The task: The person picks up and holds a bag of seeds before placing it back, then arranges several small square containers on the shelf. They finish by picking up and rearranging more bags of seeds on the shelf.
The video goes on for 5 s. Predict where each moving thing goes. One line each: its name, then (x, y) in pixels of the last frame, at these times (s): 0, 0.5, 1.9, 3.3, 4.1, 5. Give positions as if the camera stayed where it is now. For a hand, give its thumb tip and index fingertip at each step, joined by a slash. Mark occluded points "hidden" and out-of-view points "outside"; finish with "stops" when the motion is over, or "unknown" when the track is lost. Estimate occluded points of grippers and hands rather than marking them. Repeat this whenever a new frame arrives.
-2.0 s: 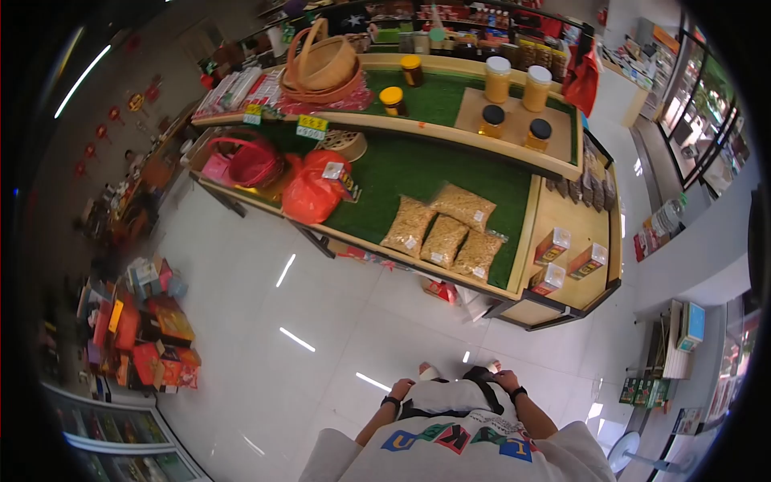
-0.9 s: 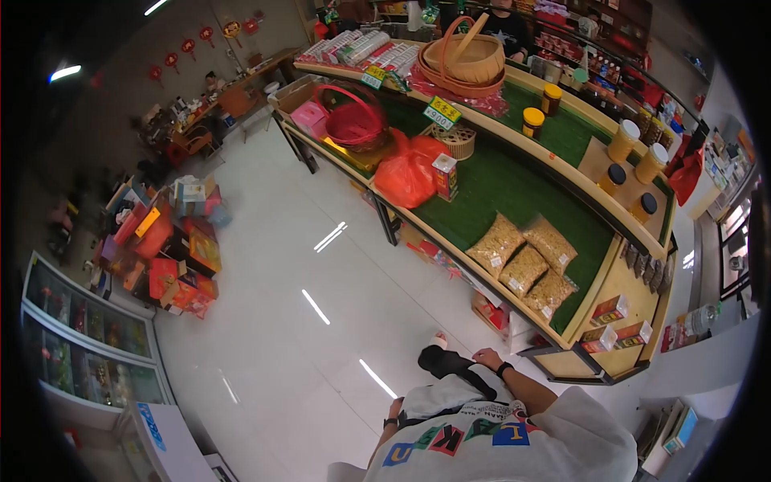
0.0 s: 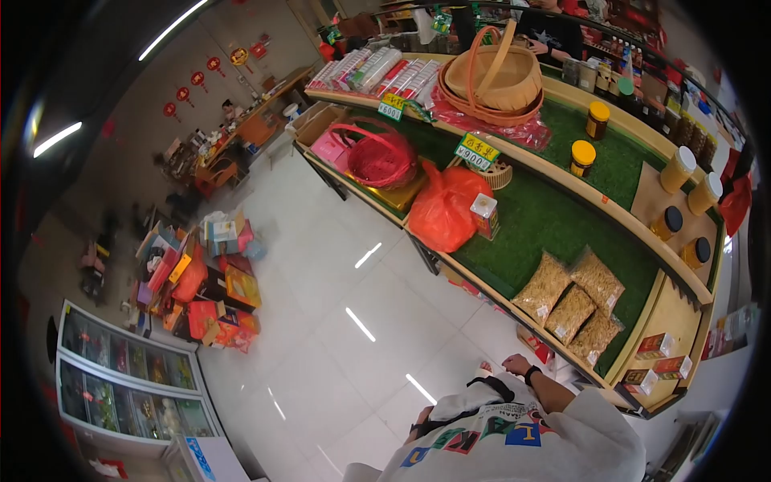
red rectangular tin with silver top: (484, 216) (484, 216) (484, 216) (467, 258) (470, 273) (491, 338)
left hand: (440, 408)/(438, 404) (434, 375)/(435, 373) (470, 221)/(463, 197) (462, 249)/(475, 229) (461, 276)/(479, 252) (471, 351)/(500, 342)
right hand: (502, 365)/(502, 367) (506, 352)/(508, 348) (506, 333)/(517, 328) (462, 256)/(487, 238) (461, 274)/(483, 265) (464, 347)/(496, 344)

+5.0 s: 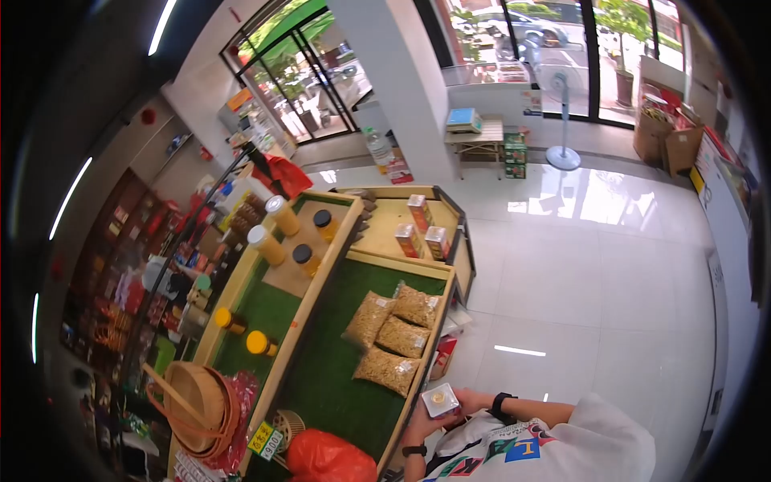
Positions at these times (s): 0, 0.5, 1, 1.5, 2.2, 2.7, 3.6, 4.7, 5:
red rectangular tin with silver top: (441, 402) (474, 392) (486, 379) (513, 334) (502, 298) (497, 285) (512, 234) (511, 214) (495, 203)
left hand: (454, 417)/(438, 395) (491, 406)/(472, 380) (502, 391)/(484, 363) (521, 345)/(513, 318) (509, 303)/(497, 280) (505, 288)/(491, 270) (519, 236)/(506, 223) (514, 208)/(501, 201) (497, 202)/(484, 195)
right hand: (454, 423)/(442, 397) (485, 410)/(483, 383) (494, 392)/(494, 365) (515, 348)/(518, 326) (506, 312)/(505, 292) (504, 299)/(498, 280) (520, 240)/(508, 229) (516, 220)/(505, 216) (499, 207)/(489, 201)

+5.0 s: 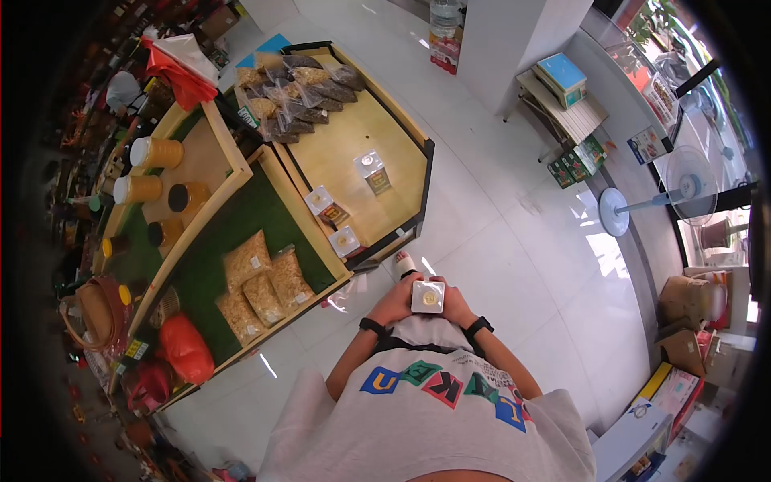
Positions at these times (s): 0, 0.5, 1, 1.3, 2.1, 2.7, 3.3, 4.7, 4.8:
red rectangular tin with silver top: (428, 298) (403, 249) (388, 214) (388, 201) (396, 206) stops
left hand: (425, 308)/(423, 281) (396, 250)/(392, 226) (379, 217)/(367, 194) (379, 202)/(367, 183) (391, 215)/(373, 194) (349, 246)/(337, 224) (352, 249)/(320, 231) (432, 352)/(433, 351) (436, 356)/(439, 356)
right hand: (426, 306)/(431, 280) (400, 256)/(407, 229) (391, 224)/(388, 196) (393, 203)/(387, 182) (409, 215)/(396, 190) (398, 217)/(389, 192) (409, 220)/(399, 186) (481, 267)/(477, 254) (474, 271)/(467, 254)

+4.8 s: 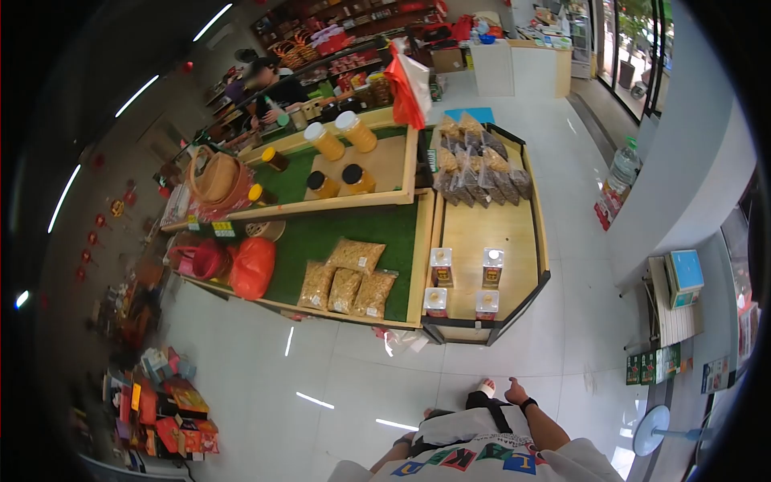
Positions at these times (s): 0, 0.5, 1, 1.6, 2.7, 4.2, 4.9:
left hand: (422, 430)/(423, 434) (413, 470)/(412, 467) outside outside (352, 437)/(356, 439) (280, 401)/(280, 400) (282, 403)/(284, 405)
right hand: (505, 392)/(511, 377) (489, 408)/(495, 399) (464, 418)/(467, 408) (434, 419)/(434, 415) (399, 383)/(402, 380) (331, 366)/(333, 365) (313, 340)/(318, 340)

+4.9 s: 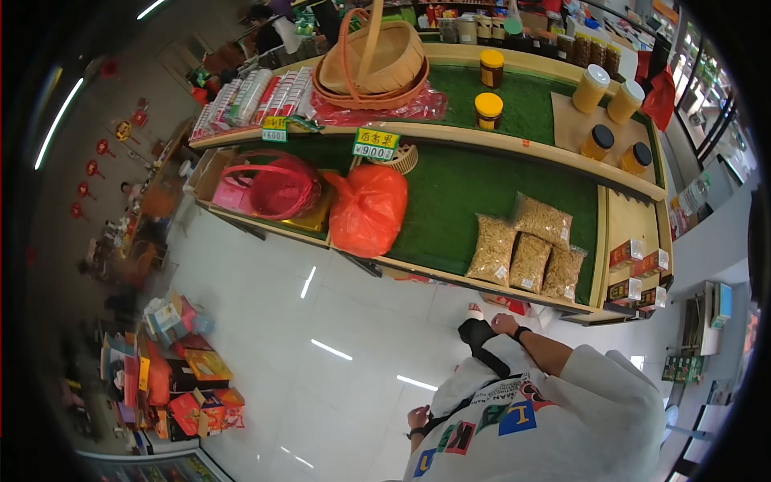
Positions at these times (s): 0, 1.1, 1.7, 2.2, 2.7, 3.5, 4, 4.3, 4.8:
clear bag of tan seeds: (493, 249) (493, 246) (491, 248) (485, 248) (440, 236) (424, 233) (424, 228) stops
left hand: (431, 408)/(427, 408) (485, 271)/(481, 262) (491, 261)/(476, 244) (480, 261)/(464, 242) (432, 248)/(420, 231) (400, 245)/(403, 232) (421, 240)/(424, 235) (466, 238)/(468, 235) (514, 232)/(506, 226)
right hand: (489, 325)/(491, 324) (500, 264)/(511, 257) (494, 261)/(509, 256) (483, 259)/(491, 260) (442, 240)/(452, 235) (431, 239)/(436, 243) (464, 241)/(461, 243) (517, 250)/(511, 241) (565, 241)/(569, 245)

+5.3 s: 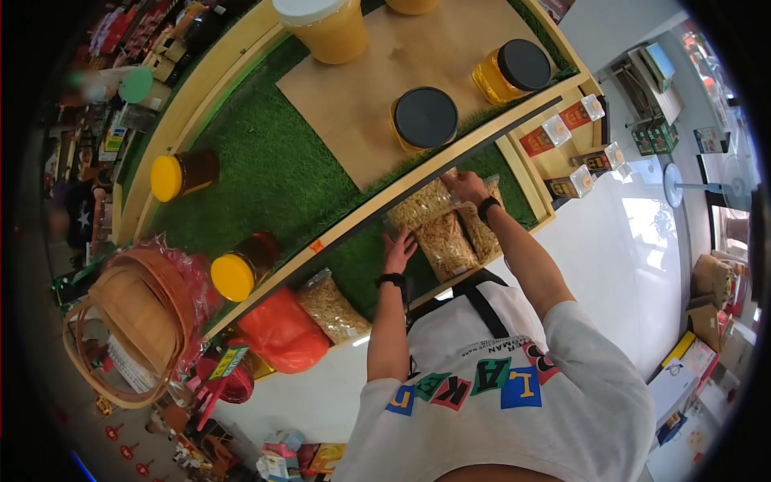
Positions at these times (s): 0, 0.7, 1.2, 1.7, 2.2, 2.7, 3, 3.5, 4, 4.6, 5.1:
clear bag of tan seeds: (422, 204) (395, 241) (376, 274) (364, 279) (361, 281) (368, 281) (369, 279) (367, 279) (366, 278) (373, 288) (376, 296)
left hand: (406, 228)/(389, 228) (365, 272)/(355, 258) (342, 284)/(338, 266) (358, 289)/(350, 268) (363, 306)/(345, 279) (370, 302)/(349, 277) (380, 294)/(350, 274) (383, 309)/(355, 294) (371, 304)/(351, 291) (367, 304)/(361, 295) (372, 319)/(368, 305)
right hand: (442, 177)/(455, 185) (415, 241)/(427, 243) (392, 295)/(394, 303) (380, 311)/(388, 312) (392, 310)/(392, 292) (426, 292)/(425, 282) (451, 270)/(452, 265) (447, 280)/(453, 275) (387, 295)/(395, 282) (368, 307)/(396, 310) (378, 329)/(401, 329)

